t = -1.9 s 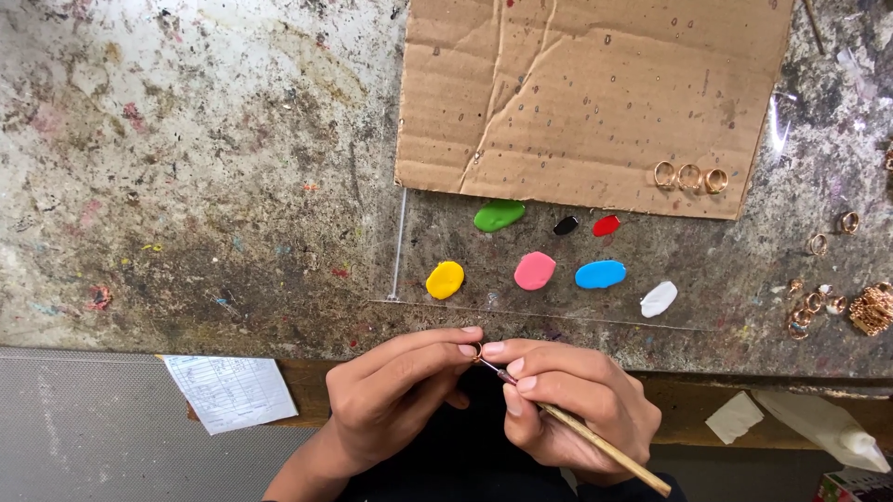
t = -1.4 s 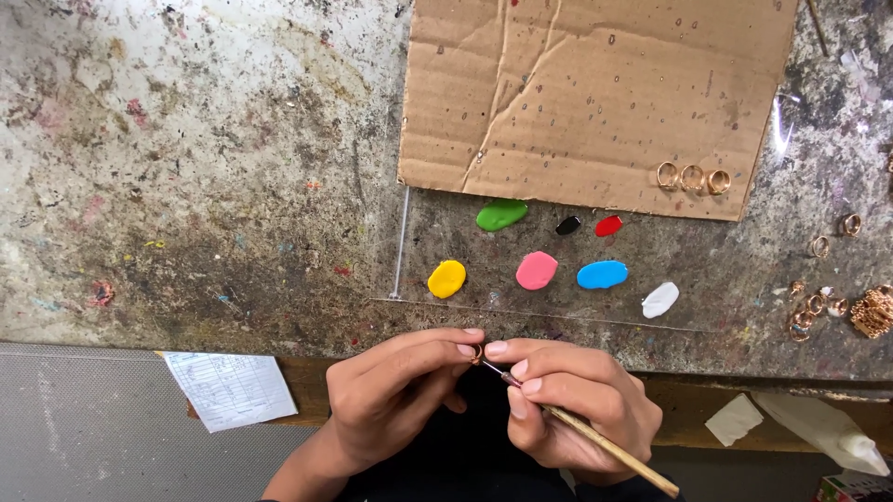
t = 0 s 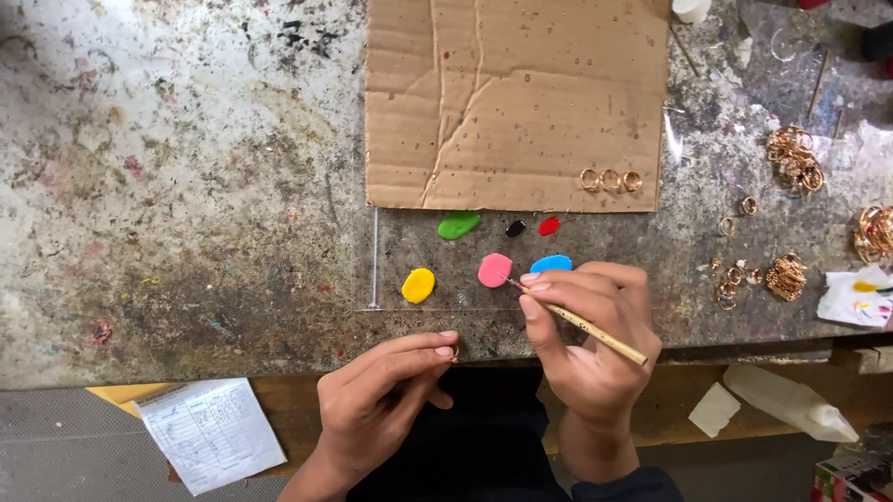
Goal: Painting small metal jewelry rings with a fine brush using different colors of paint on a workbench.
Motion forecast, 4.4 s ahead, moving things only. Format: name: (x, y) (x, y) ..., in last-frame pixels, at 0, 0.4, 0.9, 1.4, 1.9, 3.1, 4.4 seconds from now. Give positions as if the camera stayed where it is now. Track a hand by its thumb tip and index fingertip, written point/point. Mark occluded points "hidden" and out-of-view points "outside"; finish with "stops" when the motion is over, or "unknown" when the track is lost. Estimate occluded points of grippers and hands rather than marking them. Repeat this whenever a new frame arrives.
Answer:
fine brush with wooden handle: (578, 321) (590, 346) (545, 384) (539, 381) stops
right hand: (526, 294)/(533, 294) (531, 323)/(543, 319) (488, 363)/(494, 364) stops

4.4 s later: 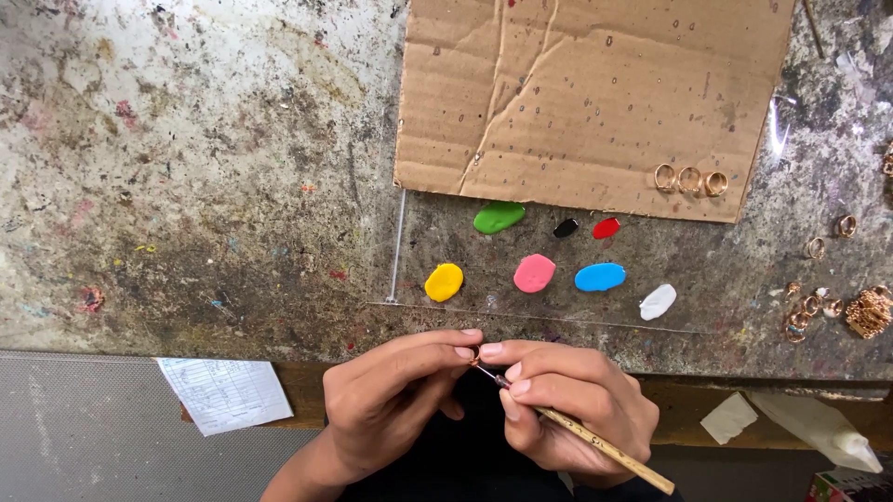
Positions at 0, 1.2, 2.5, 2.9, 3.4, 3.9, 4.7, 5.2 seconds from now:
fine brush with wooden handle: (575, 427) (576, 427) (668, 343) (650, 347) (582, 446) (572, 433) stops
right hand: (513, 392)/(519, 388) (513, 394)/(519, 389) (598, 304)/(610, 308) (584, 309)/(597, 311) (513, 407)/(528, 408) (505, 395)/(514, 394) stops

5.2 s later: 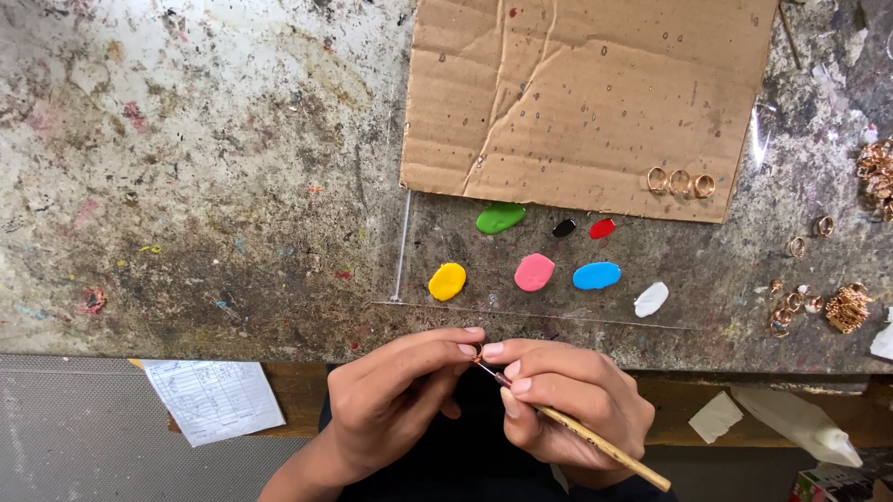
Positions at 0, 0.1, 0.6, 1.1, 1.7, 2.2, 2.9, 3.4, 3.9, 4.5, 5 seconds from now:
fine brush with wooden handle: (573, 424) (574, 424) (574, 424) (573, 424) (581, 425) (615, 440) (606, 434) (629, 426) (629, 344) (588, 430) (578, 423)
small gold ring: (477, 354) (477, 354) (477, 354) (477, 354) (478, 356) (475, 358) (474, 369) (473, 374) (469, 370) stops
left hand: (457, 365)/(468, 353) (457, 365)/(469, 353) (457, 366)/(469, 352) (456, 366)/(468, 354) (456, 367)/(468, 355) (458, 369)/(467, 360) (456, 373)/(469, 372) (453, 372)/(467, 371) (449, 367)/(464, 364) stops
right hand: (508, 388)/(522, 388) (509, 388)/(522, 388) (510, 390)/(523, 388) (510, 390)/(523, 388) (517, 393)/(529, 388) (552, 396)/(570, 394) (547, 390)/(555, 390) (571, 372)/(580, 372) (571, 308)/(578, 308) (517, 398)/(523, 400) (508, 389)/(512, 393)

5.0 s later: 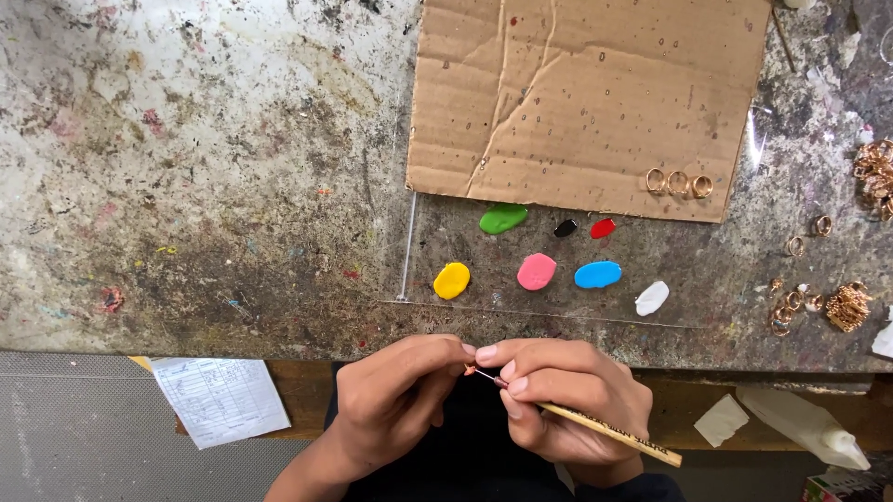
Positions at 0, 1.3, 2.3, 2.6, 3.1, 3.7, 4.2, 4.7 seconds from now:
fine brush with wooden handle: (579, 417) (577, 418) (580, 419) (612, 428) (651, 327) (650, 392) (581, 407) (580, 405)
right hand: (511, 385)/(515, 389) (509, 386)/(515, 388) (518, 392)/(518, 388) (541, 393)/(554, 383) (590, 282)/(600, 291) (570, 354)/(575, 357) (513, 382)/(519, 383) (512, 382)/(515, 384)

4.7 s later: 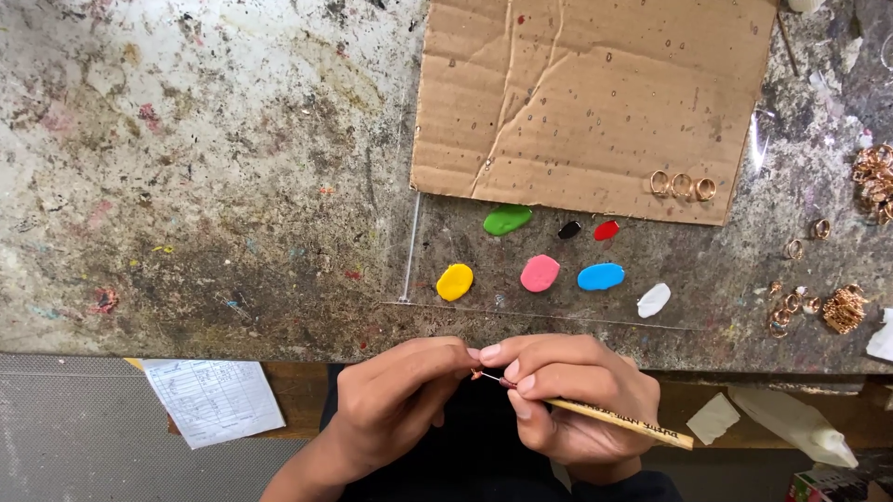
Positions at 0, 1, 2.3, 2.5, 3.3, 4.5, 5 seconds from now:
fine brush with wooden handle: (587, 410) (587, 411) (595, 438) (564, 400) (559, 394) (606, 424) (592, 421)
right hand: (519, 386)/(522, 388) (522, 387)/(522, 387) (529, 391)/(515, 379) (493, 399)/(494, 368) (485, 383)/(490, 367) (533, 400)/(543, 399) (519, 393)/(529, 391)

